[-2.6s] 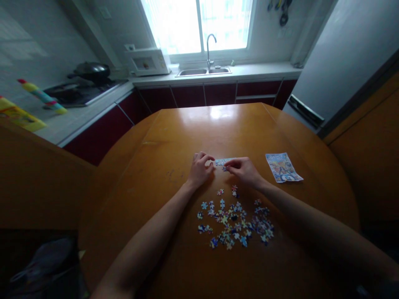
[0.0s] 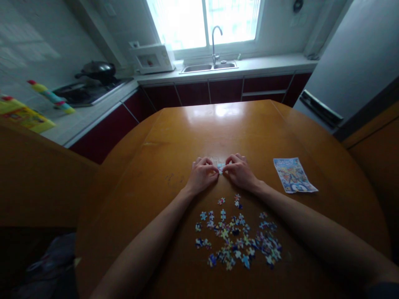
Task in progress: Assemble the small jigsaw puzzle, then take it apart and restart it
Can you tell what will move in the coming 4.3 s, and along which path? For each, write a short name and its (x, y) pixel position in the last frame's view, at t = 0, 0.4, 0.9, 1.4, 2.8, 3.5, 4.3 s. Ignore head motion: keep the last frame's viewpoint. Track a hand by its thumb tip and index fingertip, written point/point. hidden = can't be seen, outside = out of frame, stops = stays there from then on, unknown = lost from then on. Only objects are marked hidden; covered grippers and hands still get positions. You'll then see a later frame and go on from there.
light blue jigsaw piece: (203, 216) (203, 216) (203, 216) (203, 216) (203, 216) (203, 216) (250, 195)
right hand: (226, 170)/(223, 174) (228, 168)/(223, 171) (226, 169)/(221, 174) (226, 170)/(221, 174) (216, 185)/(212, 186) (206, 215)/(208, 215) (253, 195)/(252, 198)

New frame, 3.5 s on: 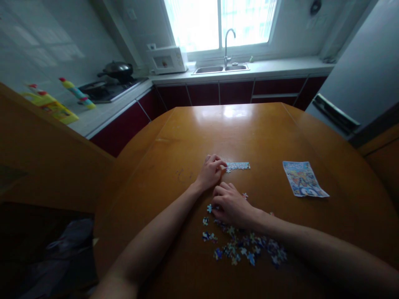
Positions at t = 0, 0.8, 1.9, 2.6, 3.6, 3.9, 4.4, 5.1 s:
light blue jigsaw piece: (210, 208) (257, 195) hidden (257, 197) stops
pale blue patterned jigsaw piece: (230, 211) (230, 211) (229, 206) (232, 170) (233, 169) stops
right hand: (213, 210)/(215, 211) (260, 195)/(259, 197) (233, 205)/(232, 208) (235, 169)/(235, 170) (237, 170)/(235, 173) (237, 170)/(235, 174) (240, 168)/(236, 170) (247, 163)/(240, 166)

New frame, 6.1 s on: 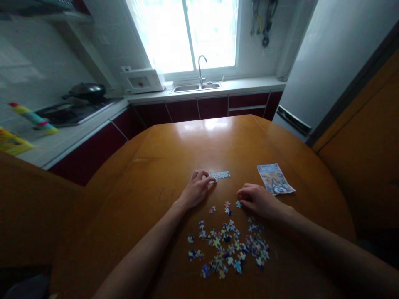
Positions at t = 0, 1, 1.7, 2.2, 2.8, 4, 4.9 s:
light blue jigsaw piece: (239, 203) (220, 179) stops
right hand: (243, 201)/(239, 201) (222, 179)/(223, 181) (222, 180)/(223, 183) (220, 180)/(220, 182) (225, 173)/(221, 173) (222, 179)/(219, 182) (223, 178)/(220, 181)

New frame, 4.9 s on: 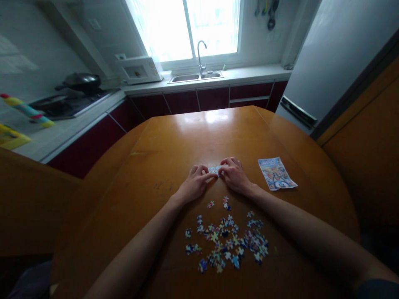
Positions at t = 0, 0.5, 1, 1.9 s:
left hand: (206, 179)/(217, 177) (206, 179)/(218, 176) (204, 180)/(216, 168) (205, 179)/(216, 169)
right hand: (222, 172)/(219, 175) (223, 171)/(218, 173) (230, 194)/(226, 197) (235, 204)/(233, 205)

